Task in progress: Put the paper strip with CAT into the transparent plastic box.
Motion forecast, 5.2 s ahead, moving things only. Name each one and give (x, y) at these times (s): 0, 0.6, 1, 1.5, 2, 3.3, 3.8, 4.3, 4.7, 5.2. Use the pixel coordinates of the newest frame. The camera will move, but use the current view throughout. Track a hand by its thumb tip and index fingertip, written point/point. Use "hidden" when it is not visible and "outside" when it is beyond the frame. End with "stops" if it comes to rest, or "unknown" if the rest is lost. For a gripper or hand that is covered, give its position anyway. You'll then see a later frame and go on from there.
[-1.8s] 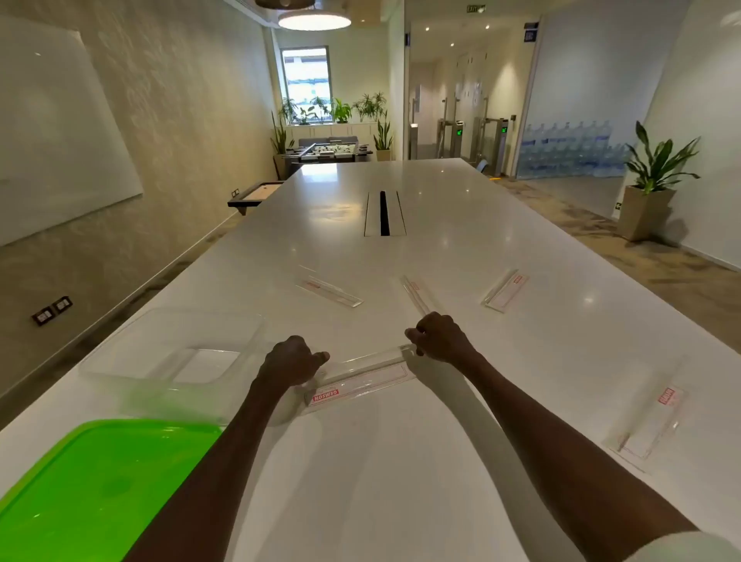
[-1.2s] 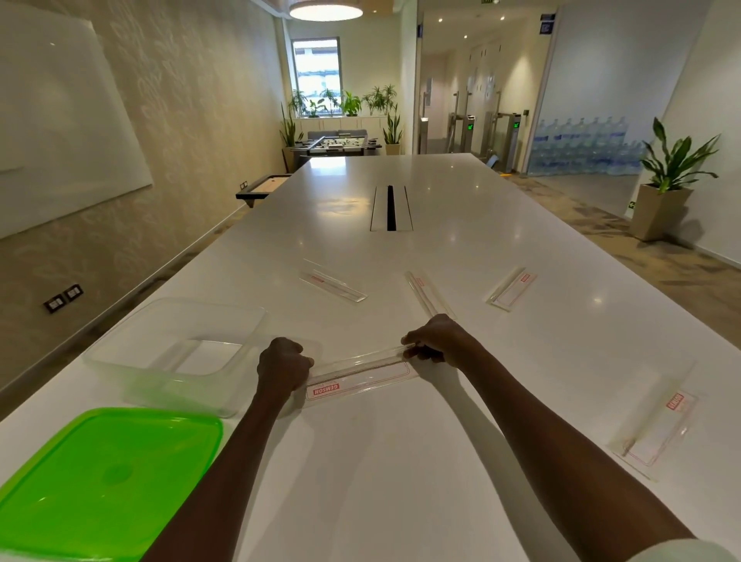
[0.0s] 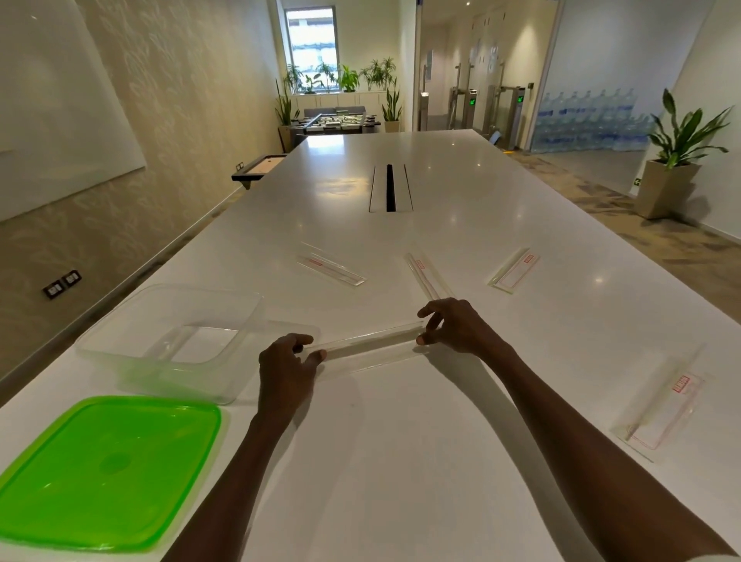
CAT paper strip in clear holder: (370, 344) (367, 344) (381, 347) (378, 351) (375, 349) (382, 349) (380, 349) (359, 306) (223, 270) (163, 311)
left hand: (324, 351)/(311, 338) (329, 352)/(324, 343) (381, 379)/(374, 371) (374, 349)/(371, 355) (357, 314)/(356, 293) (343, 354)/(342, 330) (339, 358)/(346, 347) (311, 313)/(323, 293) (172, 263)/(193, 242) (117, 310)/(144, 289)
right hand: (418, 342)/(419, 319) (411, 310)/(421, 318) (381, 300)/(392, 300) (369, 305)/(391, 309) (370, 366)/(389, 343) (436, 351)/(426, 318) (436, 351)/(424, 338) (416, 305)/(409, 282) (280, 279)/(287, 249) (207, 318)/(219, 292)

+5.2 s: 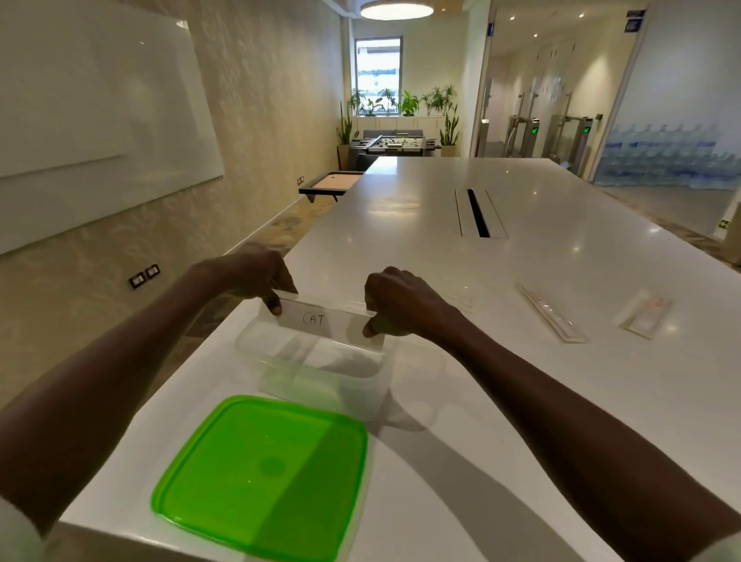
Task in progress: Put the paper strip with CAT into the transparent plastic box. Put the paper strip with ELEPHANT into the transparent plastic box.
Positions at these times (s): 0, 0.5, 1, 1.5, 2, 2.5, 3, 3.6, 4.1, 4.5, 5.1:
CAT paper strip in clear holder: (320, 321) (318, 365) (314, 383) stops
ELEPHANT paper strip in clear holder: (551, 313) (551, 313) (551, 313) (551, 313) (551, 313) (551, 313) (553, 304) (550, 308) (542, 334) stops
left hand: (273, 315)/(293, 297) (269, 361)/(288, 350) (270, 358)/(284, 358) (342, 306)/(344, 294) (498, 293)/(499, 283) (513, 304)/(512, 298) (514, 304)/(509, 294) (504, 286)/(482, 270) (504, 300)/(495, 303) (506, 308)/(497, 317) (526, 319)/(509, 302)
right hand: (365, 333)/(374, 308) (357, 378)/(363, 356) (369, 374)/(359, 367) (365, 322)/(375, 309) (517, 313)/(526, 304) (579, 327)/(595, 330) (572, 328)/(572, 330) (595, 319)/(594, 319) (599, 335)/(603, 340) (594, 333)/(602, 338) (584, 335)/(587, 315)

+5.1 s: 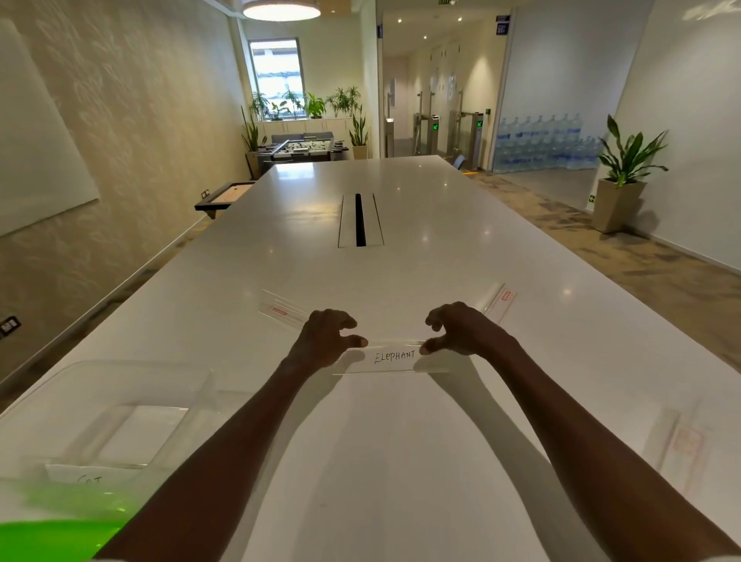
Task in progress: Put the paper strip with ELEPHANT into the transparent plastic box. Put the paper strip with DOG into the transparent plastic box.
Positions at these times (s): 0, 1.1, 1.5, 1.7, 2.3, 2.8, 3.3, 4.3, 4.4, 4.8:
ELEPHANT paper strip in clear holder: (394, 357) (389, 353) (343, 326) (287, 324) (90, 374) (112, 405) (134, 423) (140, 429) stops
left hand: (366, 343)/(353, 325) (344, 361)/(352, 346) (290, 332)/(300, 310) (226, 334)/(240, 308) (18, 382)/(48, 348) (49, 411)/(80, 383) (79, 431)/(107, 402) (160, 300)/(167, 305) (188, 282)/(195, 286) (257, 286)/(267, 285)
right hand: (421, 351)/(429, 326) (440, 361)/(431, 346) (400, 334)/(394, 315) (346, 333)/(341, 308) (138, 390)/(156, 352) (160, 418)/(162, 395) (174, 436)/(174, 405) (177, 346)/(192, 330) (206, 332)/(216, 318) (330, 302)/(331, 307)

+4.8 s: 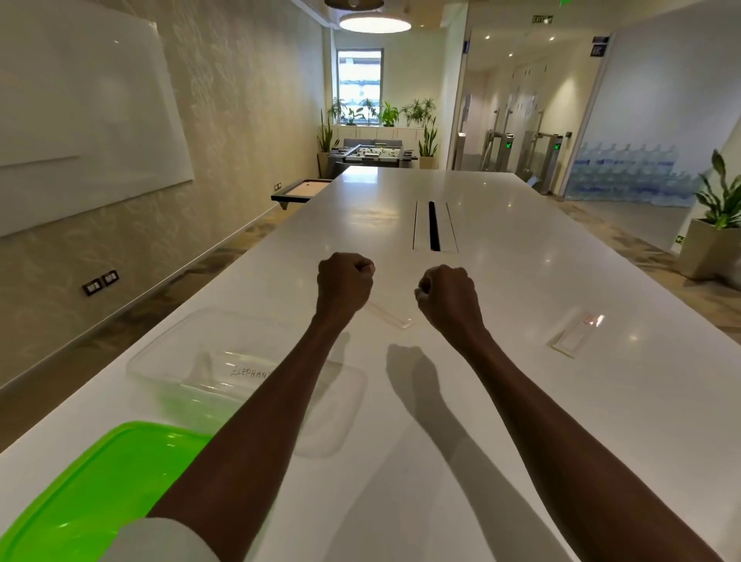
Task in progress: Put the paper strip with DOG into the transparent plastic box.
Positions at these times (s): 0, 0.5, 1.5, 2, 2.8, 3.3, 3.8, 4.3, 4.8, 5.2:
DOG paper strip in clear holder: (389, 314) (380, 306) (397, 314) (427, 345) (429, 358) (433, 359) (435, 353) (398, 312) (259, 312) (222, 349)
left hand: (366, 268)/(373, 268) (355, 312)/(356, 301) (357, 309)/(341, 294) (375, 326)/(373, 324) (391, 334)/(381, 323) (398, 362)/(400, 350) (399, 356)/(406, 342) (354, 310)/(364, 292) (212, 308)/(233, 288) (178, 346)/(202, 324)
right hand: (428, 292)/(428, 297) (402, 326)/(412, 322) (431, 333)/(434, 328) (473, 338)/(473, 348) (471, 319)/(490, 339) (480, 369)/(474, 356) (486, 367)/(478, 351) (449, 327)/(444, 303) (306, 320)/(314, 296) (257, 360)/(264, 329)

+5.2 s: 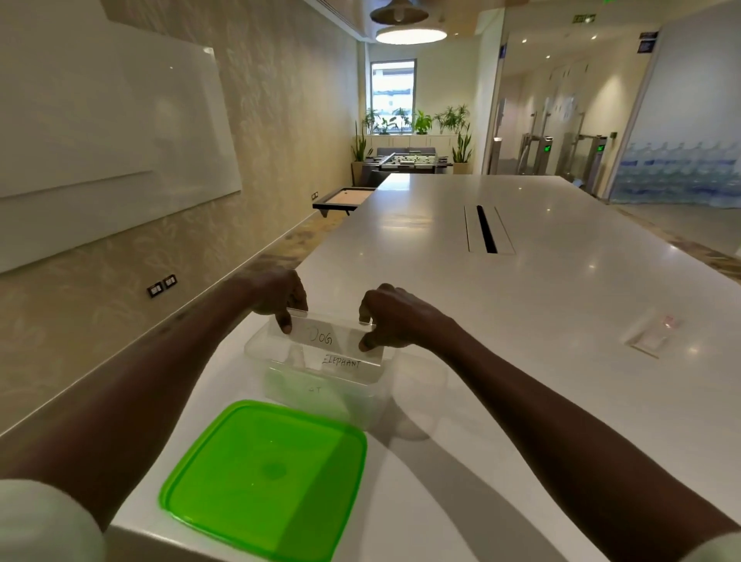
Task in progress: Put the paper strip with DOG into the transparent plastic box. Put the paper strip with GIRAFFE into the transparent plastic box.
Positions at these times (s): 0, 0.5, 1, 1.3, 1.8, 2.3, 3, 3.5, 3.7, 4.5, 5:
DOG paper strip in clear holder: (324, 337) (319, 368) (318, 380) (316, 380) (321, 387) stops
right hand: (361, 347)/(363, 319) (351, 375)/(349, 352) (358, 376)/(362, 372) (363, 366)/(360, 371) (365, 338)/(373, 326) (497, 324)/(500, 328) (736, 409)/(733, 409) outside outside outside outside

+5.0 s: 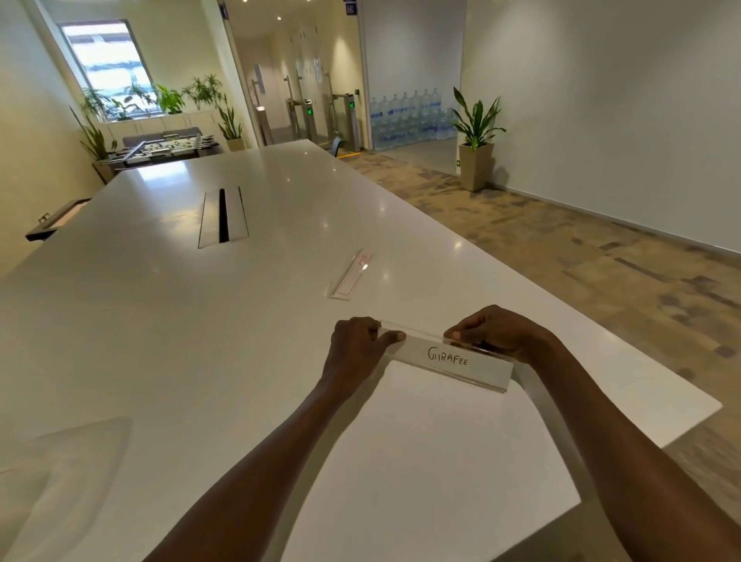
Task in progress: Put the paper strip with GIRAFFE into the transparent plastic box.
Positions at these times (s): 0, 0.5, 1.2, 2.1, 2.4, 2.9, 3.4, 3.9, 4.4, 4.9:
GIRAFFE paper strip in clear holder: (448, 358) (451, 355) (445, 356) (453, 356) (445, 355) (307, 353) (50, 402) outside outside outside
left hand: (402, 331)/(367, 349) (401, 339)/(377, 361) (395, 346)/(364, 334) (403, 362)/(408, 343) (400, 360)/(404, 339) (290, 352)/(301, 327) (64, 398)/(83, 359) outside outside outside
right hand: (455, 338)/(447, 339) (455, 353)/(443, 340) (459, 361)/(447, 336) (497, 359)/(474, 345) (493, 356)/(471, 342) (393, 338)/(377, 318) (192, 368)/(183, 344) outside outside outside

